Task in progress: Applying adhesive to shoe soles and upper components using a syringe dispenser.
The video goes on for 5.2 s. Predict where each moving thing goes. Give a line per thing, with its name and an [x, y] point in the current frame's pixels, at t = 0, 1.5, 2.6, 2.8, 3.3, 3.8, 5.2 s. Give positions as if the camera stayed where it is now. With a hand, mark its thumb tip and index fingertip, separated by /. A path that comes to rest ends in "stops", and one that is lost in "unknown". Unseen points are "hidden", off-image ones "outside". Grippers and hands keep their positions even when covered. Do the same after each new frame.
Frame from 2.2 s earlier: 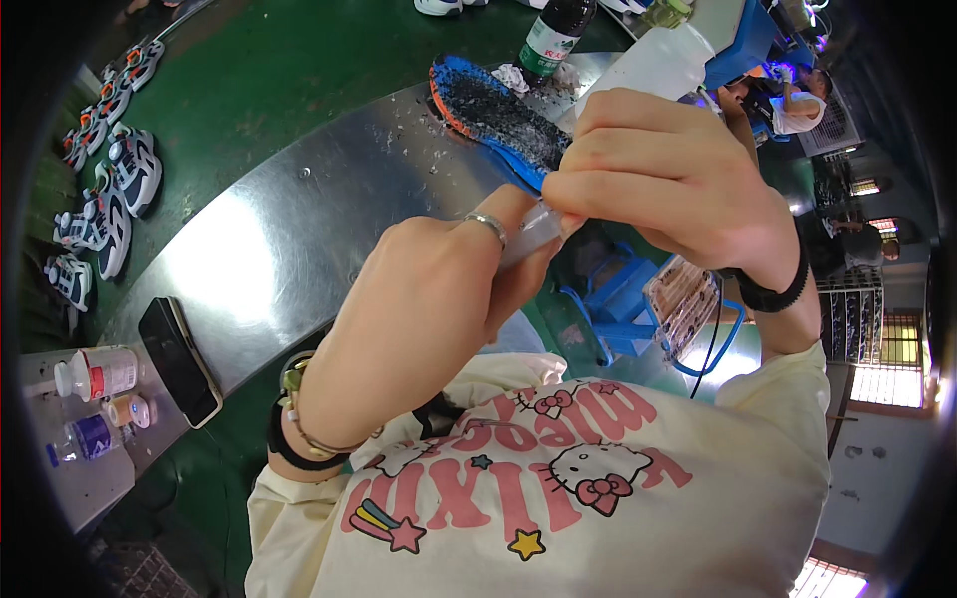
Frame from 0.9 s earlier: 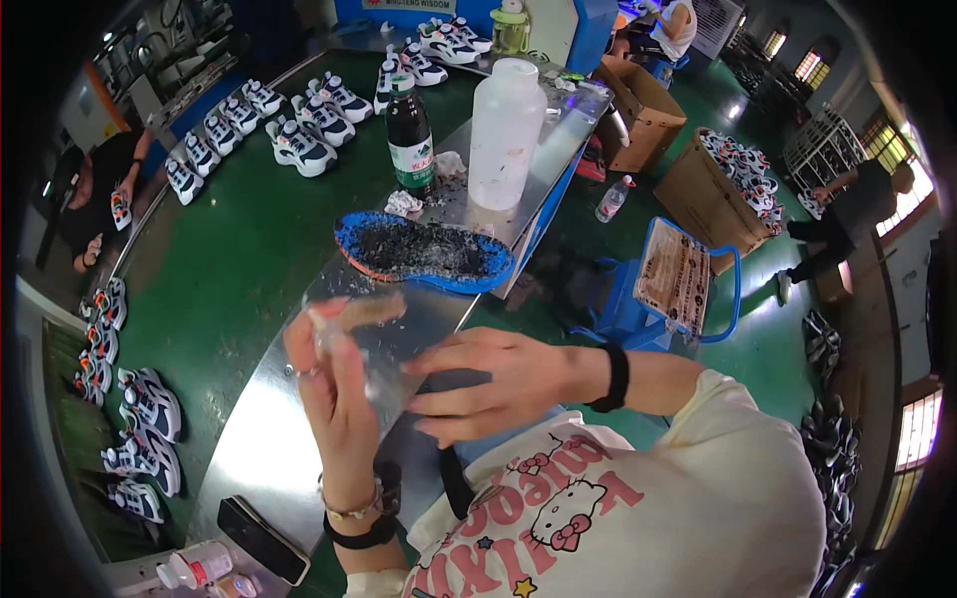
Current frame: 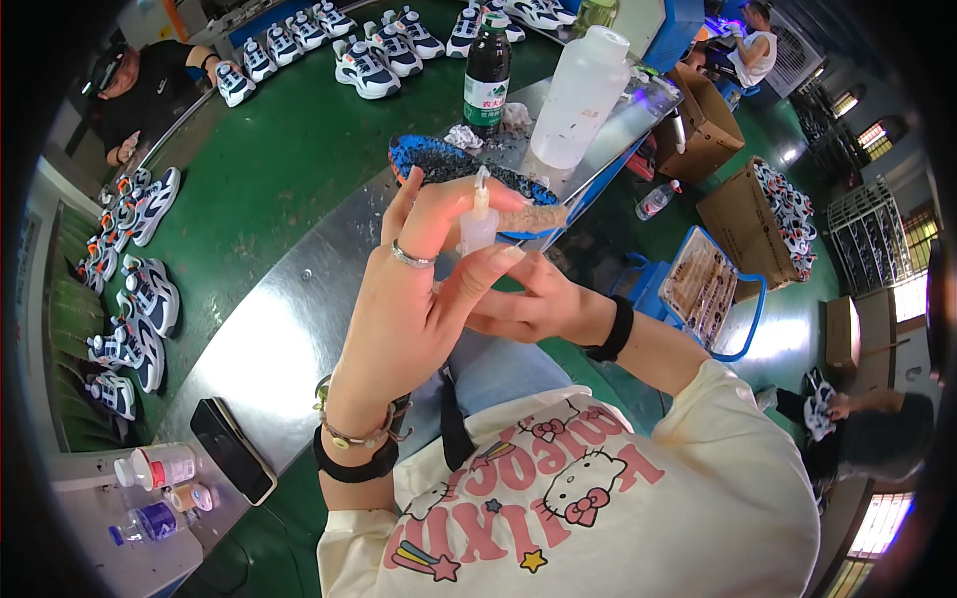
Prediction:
adhesive syringe: [478, 232] [423, 248] [499, 193] [515, 206] [543, 230] [565, 219] [537, 190]
left hand: [491, 251]/[492, 200] [262, 174]/[280, 165] [335, 372]/[304, 350] [337, 378]/[312, 356] [309, 394]/[311, 382] [307, 341]/[265, 301] [369, 103]/[377, 117]
right hand: [472, 306]/[455, 303] [449, 316]/[430, 313] [542, 174]/[516, 177] [560, 189]/[531, 194] [582, 214]/[551, 216] [603, 226]/[574, 231] [591, 199]/[562, 225]

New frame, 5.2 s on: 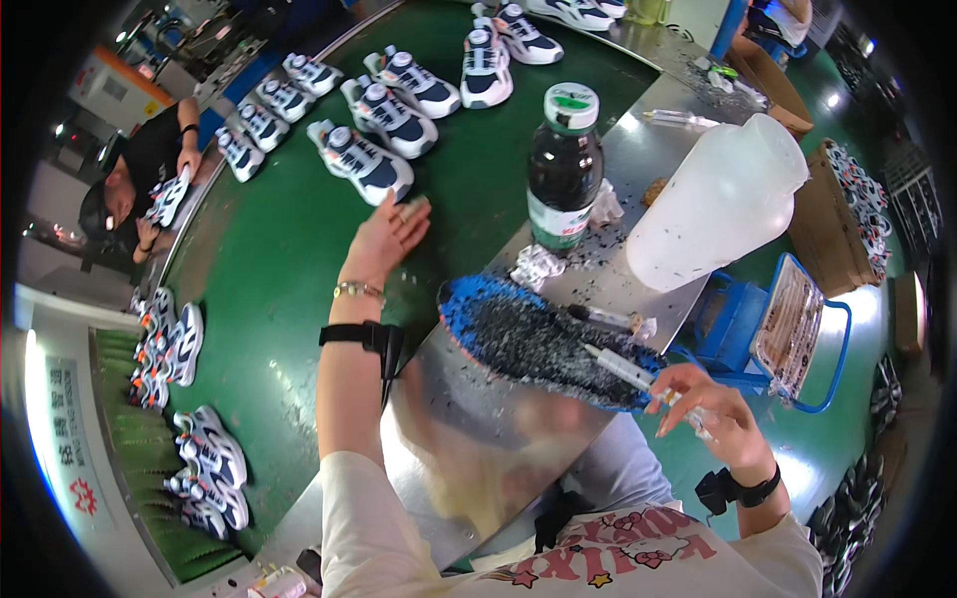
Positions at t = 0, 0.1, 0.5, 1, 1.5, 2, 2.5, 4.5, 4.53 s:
adhesive syringe: [643, 381] [652, 385] [667, 426] [640, 438] [582, 553] [561, 525] [544, 522] [545, 531] [546, 531]
navy and white sneaker: [362, 161] [361, 156] [339, 330] [406, 544] outside [432, 584] [426, 554] [416, 508] [416, 509]
left hand: [392, 193]/[409, 203] [374, 160]/[389, 165] [333, 394]/[344, 373] [327, 559]/[330, 542] [462, 551]/[415, 501] [441, 569]/[392, 477] [431, 561]/[379, 456] [307, 460]/[320, 414] [307, 460]/[320, 414]
right hand: [709, 419]/[669, 428] [737, 415]/[671, 431] [771, 445]/[660, 450] [701, 457]/[639, 453] outside [719, 577]/outside [697, 576]/outside [639, 528]/[614, 572] [640, 528]/[616, 572]

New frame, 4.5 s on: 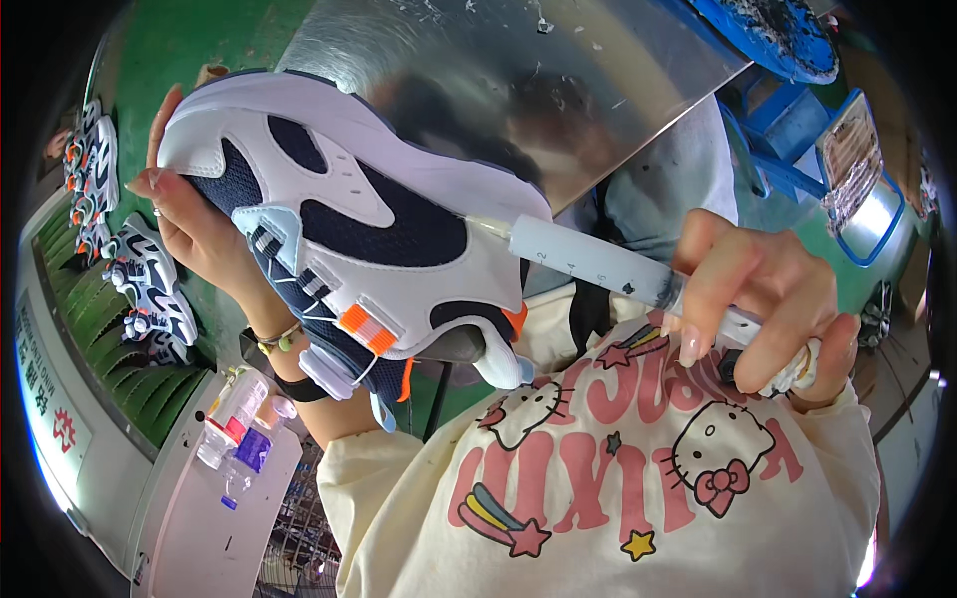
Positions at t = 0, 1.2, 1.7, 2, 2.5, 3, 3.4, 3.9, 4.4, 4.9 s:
adhesive syringe: [628, 275] [590, 273] [628, 277] [649, 300] [667, 331] [725, 338] [779, 327] [800, 295] [750, 259] [872, 240]
navy and white sneaker: [356, 232] [393, 274] [453, 284] [463, 279] [471, 270] [481, 247] [495, 228] [469, 173] [378, 99] [148, 205]
left hand: [135, 183]/[181, 102] [360, 389]/[366, 362] [498, 400]/[465, 332] [522, 397]/[494, 316] [553, 377]/[525, 284] [593, 347]/[584, 259] [604, 284]/[623, 231] [608, 176]/[588, 53] [483, 52]/[530, 31] [205, 129]/[225, 69]
right hand: [869, 323]/[749, 401] [778, 292]/[679, 364] [788, 269]/[705, 366] [833, 280]/[737, 399] [863, 338]/[754, 442] [897, 391]/[781, 481] unknown

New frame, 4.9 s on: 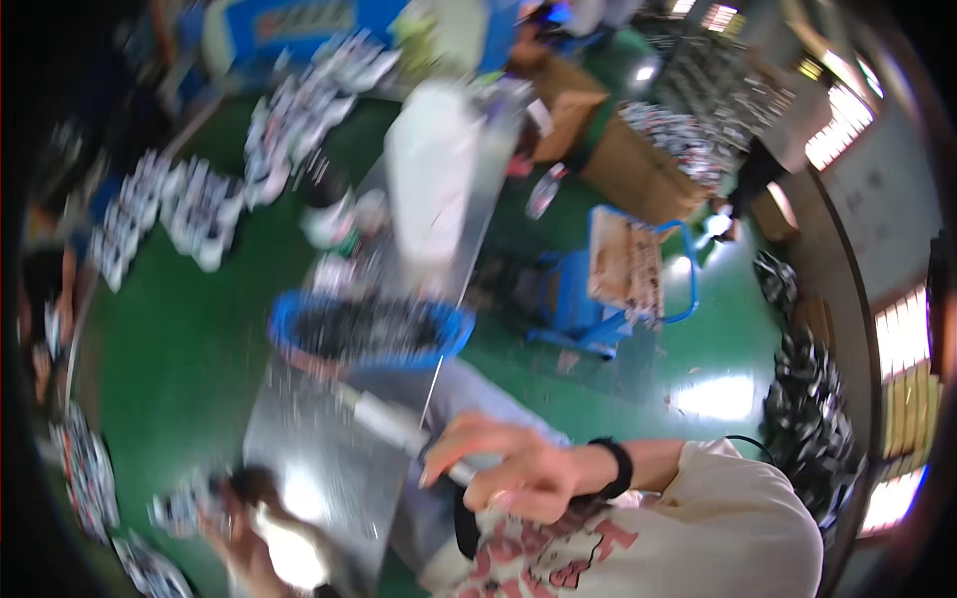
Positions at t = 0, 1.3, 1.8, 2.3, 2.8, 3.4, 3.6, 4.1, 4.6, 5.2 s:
adhesive syringe: [407, 434] [428, 354] [409, 381] [389, 544] [385, 531] [348, 501] [339, 500] [363, 511] [394, 513] [379, 495]
navy and white sneaker: [197, 224] [192, 312] outside [323, 554] [339, 529] [302, 528] [293, 527] [293, 530] [295, 526] [305, 512]
left hand: [220, 476]/[221, 444] [196, 380]/[192, 366] outside [287, 565]/[242, 520] [316, 560]/[257, 511] [208, 519]/[204, 472] [195, 502]/[202, 462] [179, 493]/[195, 453] [184, 486]/[199, 452] [221, 529]/[236, 518]
right hand: [494, 498]/[490, 500] [474, 354]/[476, 402] [440, 371]/[436, 410] [519, 559]/[491, 589] [491, 556]/[496, 594] [417, 474]/[441, 539] [398, 462]/[428, 532] [408, 478]/[446, 534] [438, 486]/[476, 534] [426, 459]/[456, 519]

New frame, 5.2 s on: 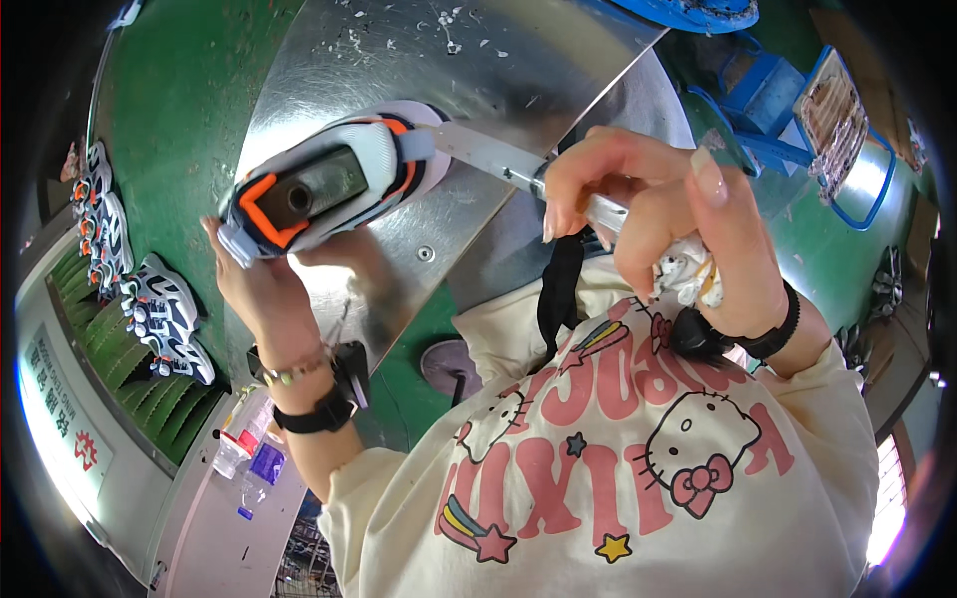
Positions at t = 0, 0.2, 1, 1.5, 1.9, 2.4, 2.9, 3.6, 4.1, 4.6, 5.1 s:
adhesive syringe: [531, 173] [515, 186] [534, 212] [565, 246] [595, 266] [683, 268] [737, 229] [709, 130] [648, 125] outside outside
navy and white sneaker: [332, 182] [339, 216] [398, 254] [403, 253] [417, 244] [429, 211] [440, 165] [369, 79] [290, 64] [143, 260] hidden
left hand: [207, 223]/[237, 200] [268, 310]/[285, 285] [423, 350]/[420, 306] [455, 358]/[449, 275] [488, 342]/[474, 259] [535, 300]/[517, 216] [568, 206]/[541, 90] [475, 29]/[494, 5] outside [161, 307]/[165, 279] outside
right hand: [724, 150]/[654, 291] [699, 158]/[639, 291] [704, 184]/[638, 299] [776, 197]/[697, 353] [813, 227]/[725, 384] [886, 271]/[785, 417] unknown

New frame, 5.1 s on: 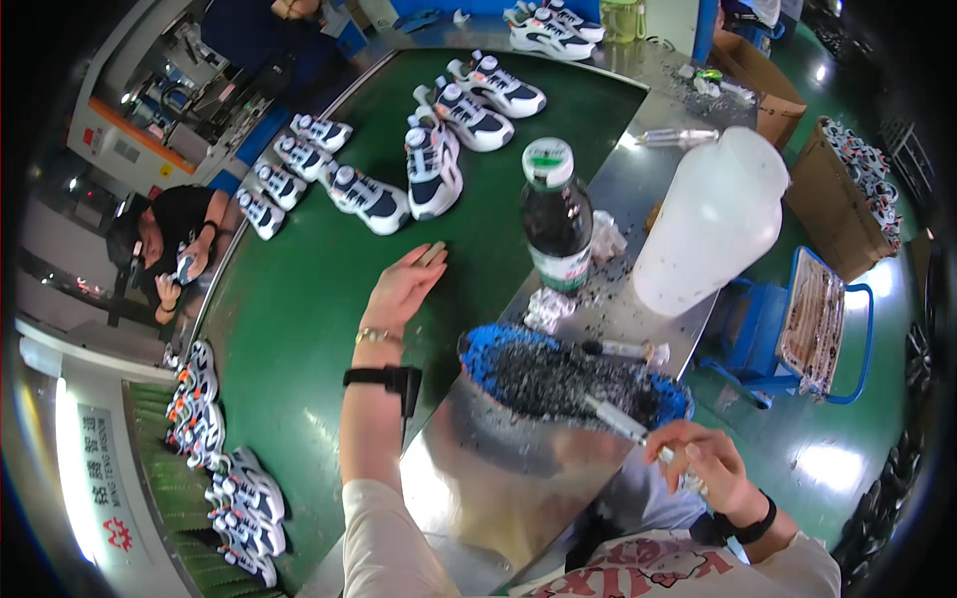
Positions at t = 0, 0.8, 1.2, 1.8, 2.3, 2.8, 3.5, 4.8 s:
adhesive syringe: [636, 434] [652, 457] [635, 466] outside [565, 590] [531, 565] [556, 572] [541, 565]
navy and white sneaker: [432, 167] [425, 526] outside outside outside [448, 581] [454, 561] [448, 560]
left hand: [421, 256]/[426, 245] [387, 547]/[399, 525] outside/[356, 576] outside/[454, 579] outside/[412, 534] [356, 557]/[361, 480] [327, 527]/[350, 462] outside/[411, 595]
right hand: [698, 451]/[673, 495] [691, 472]/[661, 501] [679, 473]/[648, 498] outside outside [613, 581]/outside [626, 579]/outside [588, 560]/[591, 589]

